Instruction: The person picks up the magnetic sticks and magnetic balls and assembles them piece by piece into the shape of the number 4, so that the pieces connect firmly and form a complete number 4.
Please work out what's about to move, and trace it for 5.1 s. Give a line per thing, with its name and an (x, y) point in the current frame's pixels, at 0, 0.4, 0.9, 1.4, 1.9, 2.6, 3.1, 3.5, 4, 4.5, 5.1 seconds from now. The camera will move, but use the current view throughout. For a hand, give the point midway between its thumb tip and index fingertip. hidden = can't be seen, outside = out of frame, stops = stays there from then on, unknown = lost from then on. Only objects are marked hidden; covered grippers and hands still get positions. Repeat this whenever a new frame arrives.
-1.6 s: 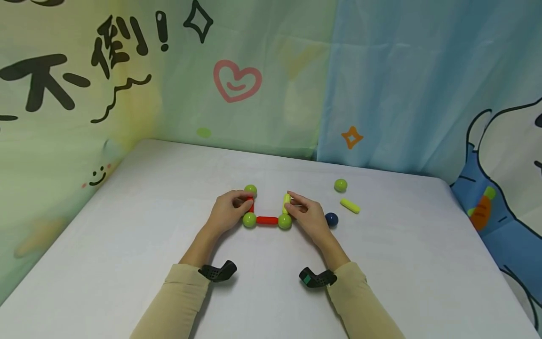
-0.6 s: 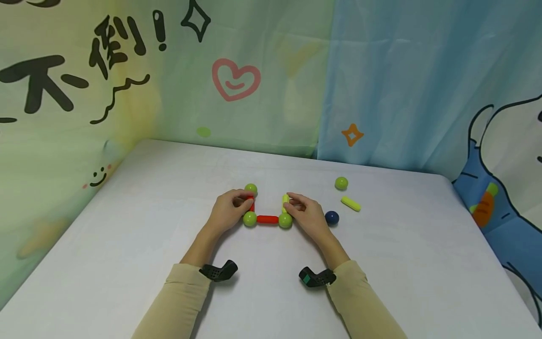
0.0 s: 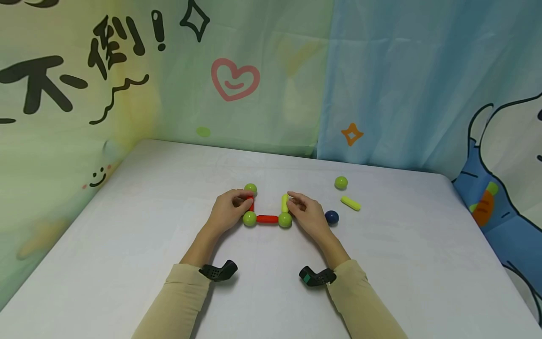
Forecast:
dark blue magnetic ball: (332, 218) (332, 218) (332, 218) (332, 218) (332, 218) (332, 218) (337, 218) (325, 211) (309, 200) (292, 188) (287, 190)
right hand: (293, 196) (292, 198) (292, 198) (293, 199) (295, 200) (338, 204) (337, 217) (328, 208) (314, 196) (299, 186) (295, 187)

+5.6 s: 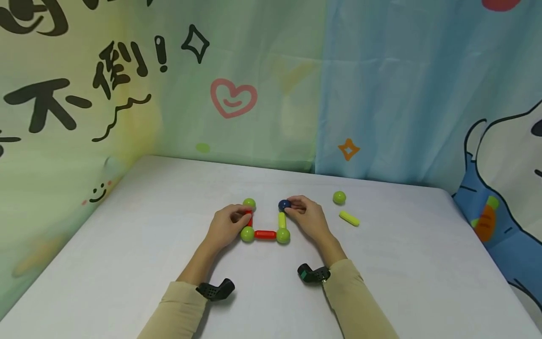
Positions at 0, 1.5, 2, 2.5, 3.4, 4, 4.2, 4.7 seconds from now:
yellow magnetic stick: (349, 218) (349, 218) (349, 218) (349, 218) (339, 217) (310, 229) (312, 226) (296, 240)
right hand: (293, 203) (292, 202) (300, 199) (353, 192) (342, 213) (315, 218) (318, 217) (303, 234)

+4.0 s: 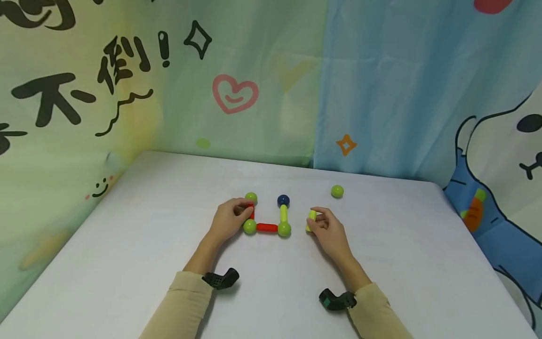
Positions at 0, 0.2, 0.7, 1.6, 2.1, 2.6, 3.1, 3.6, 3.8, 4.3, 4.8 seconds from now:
yellow magnetic stick: (311, 220) (313, 218) (297, 231) (286, 249) (285, 245) stops
right hand: (315, 211) (318, 210) (303, 226) (290, 243) stops

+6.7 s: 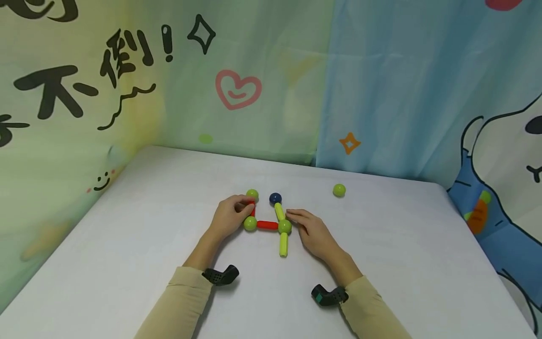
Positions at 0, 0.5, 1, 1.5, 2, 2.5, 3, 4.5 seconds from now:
dark blue magnetic ball: (275, 199) (275, 199) (280, 199) (292, 201) (289, 199) stops
right hand: (296, 217) (292, 216) (290, 216) (293, 216) (292, 212) (294, 208) (288, 219) (339, 192)

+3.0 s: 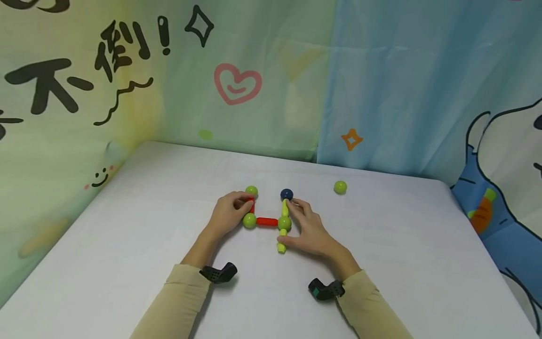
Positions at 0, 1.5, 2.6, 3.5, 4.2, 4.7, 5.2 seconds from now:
green magnetic ball: (340, 187) (338, 189) (315, 219) (294, 253) (286, 259) stops
right hand: (288, 217) (340, 189) (322, 216) (299, 251) (293, 258) stops

